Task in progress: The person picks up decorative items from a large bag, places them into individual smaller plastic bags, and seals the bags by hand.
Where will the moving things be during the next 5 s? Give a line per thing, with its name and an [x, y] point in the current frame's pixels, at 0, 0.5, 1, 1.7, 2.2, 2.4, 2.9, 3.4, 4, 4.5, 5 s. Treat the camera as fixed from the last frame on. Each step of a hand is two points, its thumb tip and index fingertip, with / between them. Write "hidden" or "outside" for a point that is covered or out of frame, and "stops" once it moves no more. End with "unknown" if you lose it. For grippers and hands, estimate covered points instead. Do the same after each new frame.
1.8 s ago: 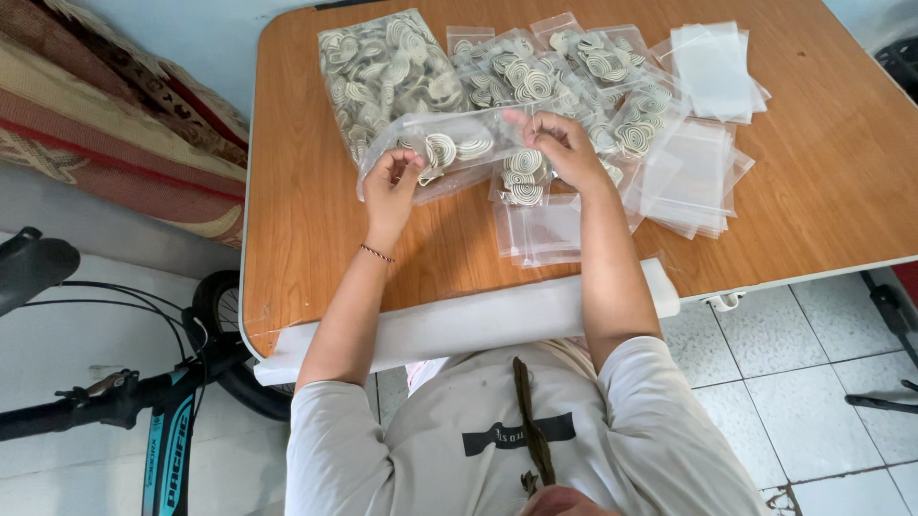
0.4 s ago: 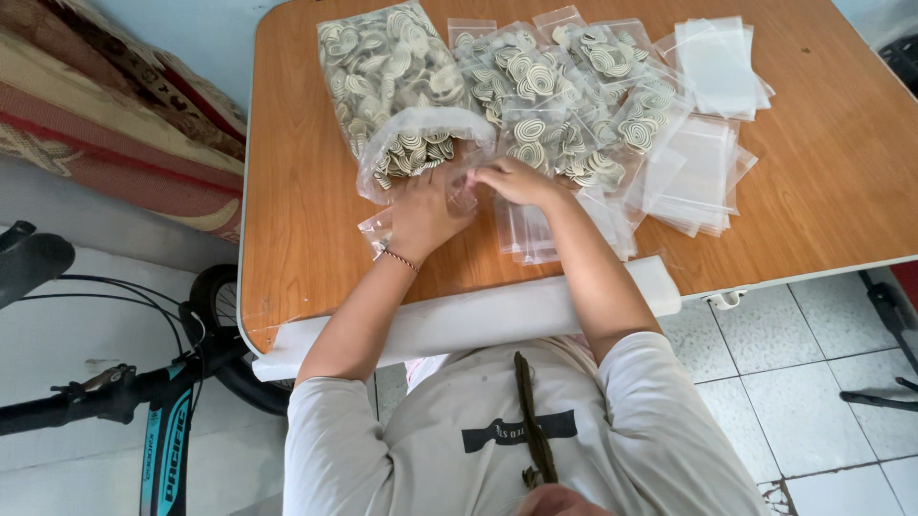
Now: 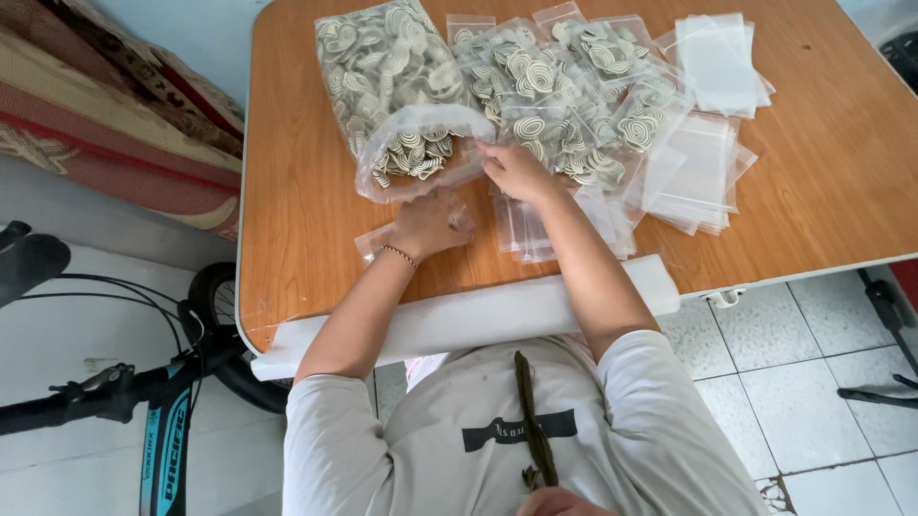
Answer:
small clear zip bag: [413, 231] [413, 230] [413, 231] [413, 229] [413, 229] [414, 228] [409, 215] [409, 202] [415, 197] [448, 177] [435, 159]
spiral-patterned chip: hidden hidden hidden hidden hidden hidden [443, 147] [449, 156] [436, 170] hidden hidden
left hand: [477, 239]/[447, 200] [472, 237]/[446, 201] [477, 239]/[447, 201] [475, 238]/[445, 202] [476, 235]/[448, 195] [478, 236]/[446, 196] [466, 211]/[436, 175] [468, 195]/[428, 147] [468, 190]/[408, 121] [426, 155]/[431, 142] [403, 144]/[411, 125]
right hand: [485, 173]/[478, 165] [471, 176]/[459, 153] [455, 176]/[453, 153] [452, 175]/[461, 158] [449, 181]/[446, 160] [452, 175]/[452, 153] [458, 157]/[451, 148] [464, 158]/[461, 152] [449, 183]/[445, 175] [473, 135]/[466, 130] [447, 188]/[445, 164]

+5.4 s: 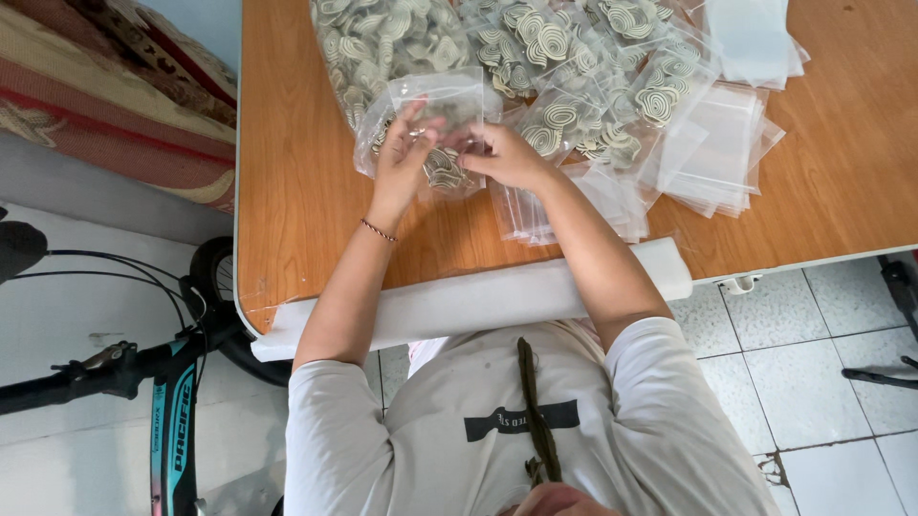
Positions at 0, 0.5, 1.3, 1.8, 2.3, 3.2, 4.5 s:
small clear zip bag: [442, 133] [446, 135] [443, 172] [437, 185] [437, 188] [427, 184] [414, 210]
left hand: [432, 131]/[420, 97] [450, 152]/[434, 122] [445, 157]/[429, 147] [443, 160]/[430, 160] [438, 143]/[434, 154] [478, 209]/[438, 149] [456, 246]/[438, 187]
right hand: [459, 163]/[450, 145] [457, 157]/[450, 136] [467, 135]/[465, 119] [464, 160]/[463, 157] [461, 161]/[454, 158] [468, 146]/[457, 155] [460, 162]/[438, 158]

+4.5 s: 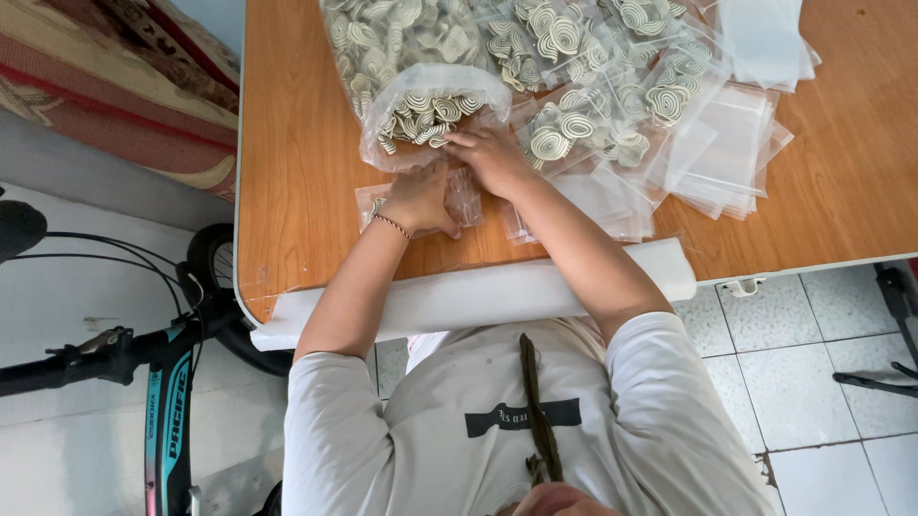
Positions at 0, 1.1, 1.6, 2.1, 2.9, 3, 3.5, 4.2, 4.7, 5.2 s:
small clear zip bag: [419, 202] [427, 176] [428, 172] [427, 172] [432, 179] [439, 182] [448, 178] [442, 216] [435, 223] [435, 228]
spiral-patterned chip: hidden [483, 120] [477, 131] [470, 143] [456, 179] [455, 183] [464, 173] [449, 224] [441, 233] [440, 238]
left hand: [461, 240]/[443, 179] [476, 194]/[440, 144] [477, 184]/[436, 132] [479, 180]/[432, 127] [484, 184]/[438, 126] [483, 163]/[442, 120] [462, 169]/[461, 148] [453, 216]/[444, 204] [446, 225]/[444, 218] [445, 229]/[440, 219]
right hand: [467, 154]/[444, 149] [489, 112]/[478, 106] [484, 126]/[472, 114] [480, 137]/[472, 125] [464, 155]/[464, 150] [470, 150]/[467, 148] [479, 135]/[478, 130] [475, 129]/[476, 133] [464, 149]/[449, 136] [449, 157]/[438, 141]

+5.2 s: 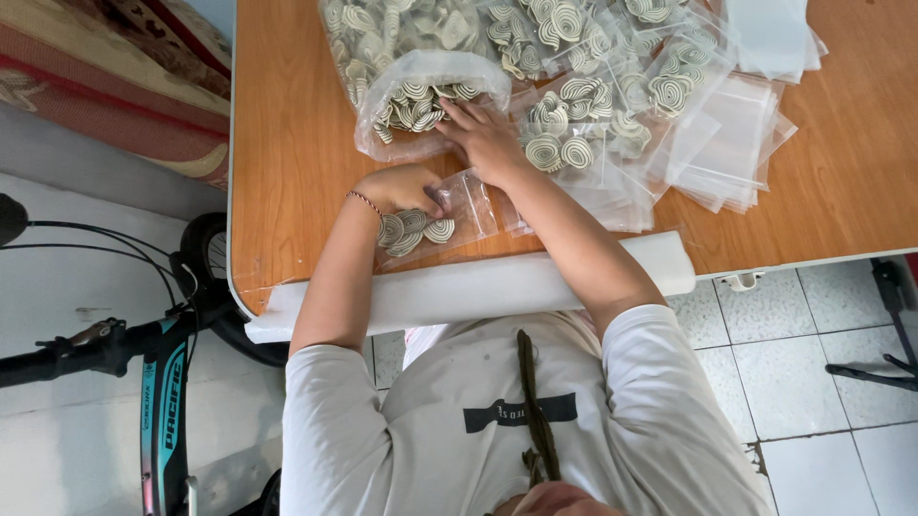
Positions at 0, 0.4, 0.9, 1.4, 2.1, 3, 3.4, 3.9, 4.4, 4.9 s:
small clear zip bag: [435, 219] [435, 219] [434, 218] [436, 215] [443, 172] [448, 168] stops
spiral-patterned chip: [439, 229] [439, 229] [440, 228] [441, 226] [453, 175] [459, 169] stops
left hand: [444, 221]/[439, 210] [445, 219]/[440, 208] [446, 219]/[442, 210] [446, 216]/[445, 208] [446, 162]/[438, 161] [452, 159]/[451, 150] [457, 157]/[463, 138] [455, 154]/[464, 132] stops
right hand: [449, 147]/[437, 130] [452, 144]/[442, 132] [451, 148]/[442, 136] [463, 136]/[454, 128] [514, 93]/[502, 76] [515, 94]/[505, 77] [502, 100]/[500, 84] [525, 82]/[521, 63] [518, 89]/[512, 71] [508, 89]/[510, 68]

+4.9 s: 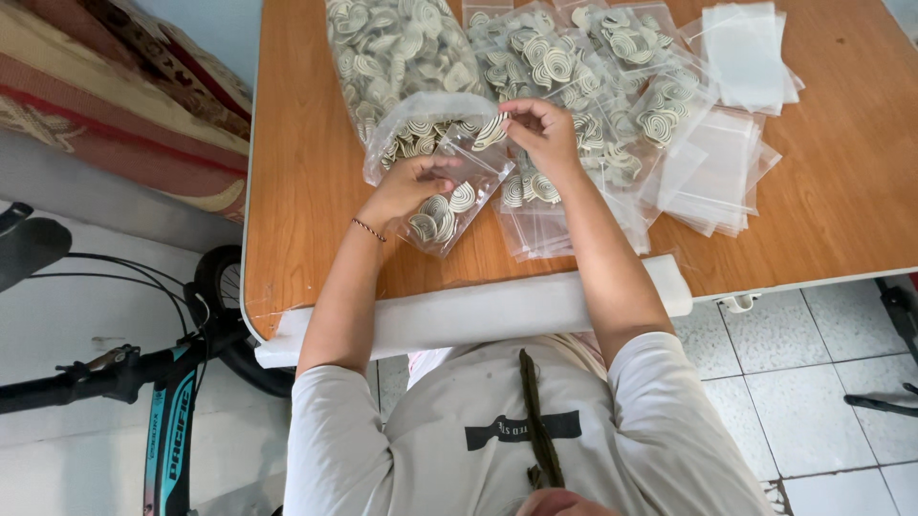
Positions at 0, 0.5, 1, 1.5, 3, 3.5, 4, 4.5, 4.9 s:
small clear zip bag: [452, 192] [451, 190] [450, 192] [444, 190] [444, 195] [444, 178] [451, 170] [452, 179] [454, 170]
spiral-patterned chip: [462, 198] [461, 196] [460, 195] [457, 191] [458, 195] [450, 180] [461, 169] [459, 176] [467, 162]
spiral-patterned chip: [491, 130] [488, 129] [483, 132] [470, 147] [451, 164] [435, 153] [438, 155] [434, 174] [440, 150]
left hand: [452, 189]/[457, 163] [453, 189]/[460, 165] [451, 183]/[461, 160] [443, 174]/[450, 157] [458, 171]/[455, 157] [435, 152]/[436, 151] [437, 145]/[432, 139] [435, 151]/[431, 143] [454, 157]/[446, 150]
right hand: [501, 125]/[503, 106] [503, 124]/[499, 107] [501, 129]/[499, 113] [490, 142]/[482, 131] [470, 152]/[464, 154] [463, 165]/[465, 139] [449, 182]/[452, 168] [445, 183]/[445, 167] [452, 169]/[455, 158]

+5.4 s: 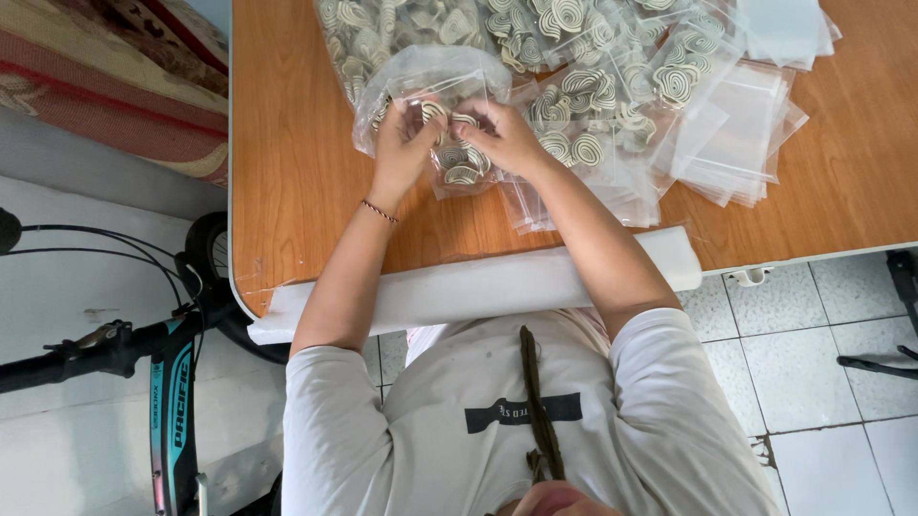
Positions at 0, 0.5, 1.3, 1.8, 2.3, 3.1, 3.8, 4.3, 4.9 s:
small clear zip bag: [450, 135] [451, 136] [435, 162] [437, 171] [439, 175] [433, 197] [433, 197] [425, 196] [422, 179]
left hand: [440, 117]/[434, 100] [434, 111]/[434, 112] [434, 128]/[421, 108] [429, 121]/[439, 115] [502, 194]/[442, 113] [477, 213]/[452, 150] [477, 210]/[451, 157] [470, 222]/[454, 165] [476, 193]/[443, 136]
right hand: [455, 130]/[452, 115] [452, 134]/[450, 125] [462, 120]/[455, 98] [464, 125]/[464, 126] [475, 127]/[473, 130] [472, 134]/[455, 123] [475, 129]/[452, 112] [473, 140]/[444, 111] [488, 94]/[496, 78]

